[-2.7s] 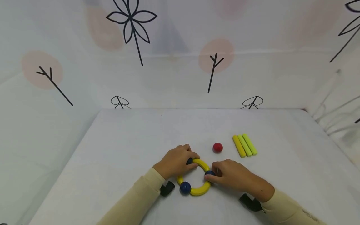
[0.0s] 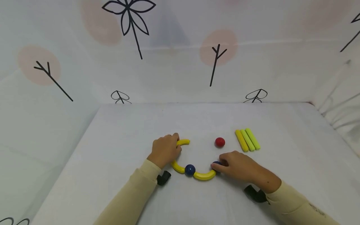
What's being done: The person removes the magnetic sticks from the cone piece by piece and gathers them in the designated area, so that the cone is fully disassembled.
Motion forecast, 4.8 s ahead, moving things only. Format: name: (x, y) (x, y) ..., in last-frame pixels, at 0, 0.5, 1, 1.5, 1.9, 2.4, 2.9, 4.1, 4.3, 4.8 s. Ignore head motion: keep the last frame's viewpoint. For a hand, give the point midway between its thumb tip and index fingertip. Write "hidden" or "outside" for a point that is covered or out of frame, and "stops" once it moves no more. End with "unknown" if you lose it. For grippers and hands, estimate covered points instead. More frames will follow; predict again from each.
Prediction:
blue magnetic ball: (217, 166) (217, 166) (216, 166) (216, 166) (217, 166) (217, 166) (217, 166) (231, 137) (234, 138) (232, 142)
left hand: (183, 146) (192, 140) (211, 173) (210, 179) stops
right hand: (222, 170) (222, 168) (219, 169) (220, 170) (219, 169) (220, 168) (221, 168) (234, 139) (237, 139) (237, 143)

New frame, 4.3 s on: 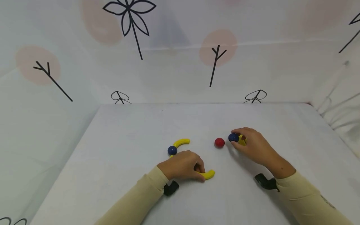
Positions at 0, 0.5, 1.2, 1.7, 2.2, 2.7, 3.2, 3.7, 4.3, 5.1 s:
curved yellow magnetic stick: (206, 176) (206, 176) (207, 176) (208, 172) (207, 173) (206, 174) (206, 174) (207, 175) (215, 162) (218, 164)
left hand: (209, 180) (209, 180) (210, 180) (212, 178) (206, 170) (199, 173) stops
right hand: (237, 139) (236, 143) (236, 143) (237, 142) (229, 148) (214, 174) (213, 178) (215, 178) (223, 167) (224, 169)

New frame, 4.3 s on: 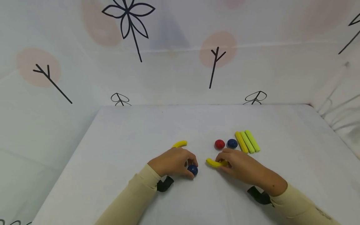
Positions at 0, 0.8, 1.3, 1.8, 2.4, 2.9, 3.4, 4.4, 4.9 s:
blue magnetic ball: (192, 170) (192, 171) (193, 171) (194, 171) (195, 170) (196, 171) (200, 160) (226, 136) (225, 137)
left hand: (201, 174) (201, 175) (201, 174) (196, 172) (191, 176) stops
right hand: (223, 169) (224, 171) (224, 171) (216, 167) (200, 173) (200, 176) (204, 162) (231, 136) (230, 138)

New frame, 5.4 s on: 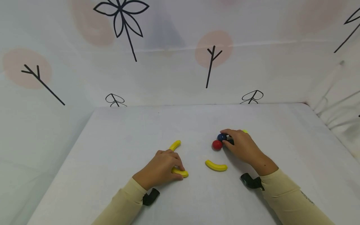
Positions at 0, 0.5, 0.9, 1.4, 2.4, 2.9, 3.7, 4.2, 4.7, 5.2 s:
blue magnetic ball: hidden hidden hidden (172, 162) (178, 168) stops
curved yellow magnetic stick: (179, 172) (182, 171) (182, 172) (186, 170) (194, 175) (209, 167) (213, 173) stops
left hand: (189, 177) (192, 175) (183, 168) (183, 165) (189, 171) stops
right hand: (227, 139) (226, 135) (211, 149) (199, 173) (204, 177) (218, 171) (222, 178) stops

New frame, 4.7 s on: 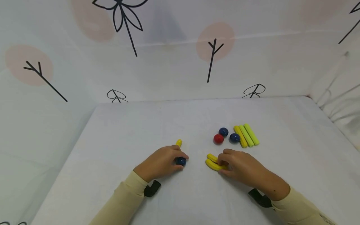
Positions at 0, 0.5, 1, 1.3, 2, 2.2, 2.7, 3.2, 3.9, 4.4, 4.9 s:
curved yellow magnetic stick: (178, 144) (178, 144) (178, 144) (186, 148) (189, 149) (189, 149) (189, 150) (190, 151) (210, 154) (215, 173) (215, 177)
right hand: (224, 172) (225, 172) (224, 172) (224, 172) (199, 149) (194, 151) (193, 154) (197, 154) (213, 158) (220, 177) (220, 182)

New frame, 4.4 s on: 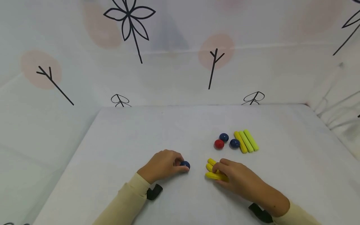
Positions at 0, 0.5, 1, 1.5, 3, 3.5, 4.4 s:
blue magnetic ball: (185, 166) (185, 166) (186, 166) (186, 166) (186, 167) (186, 167) (188, 157)
left hand: (191, 169) (191, 169) (192, 170) (192, 169) (192, 170) (191, 170) (194, 160)

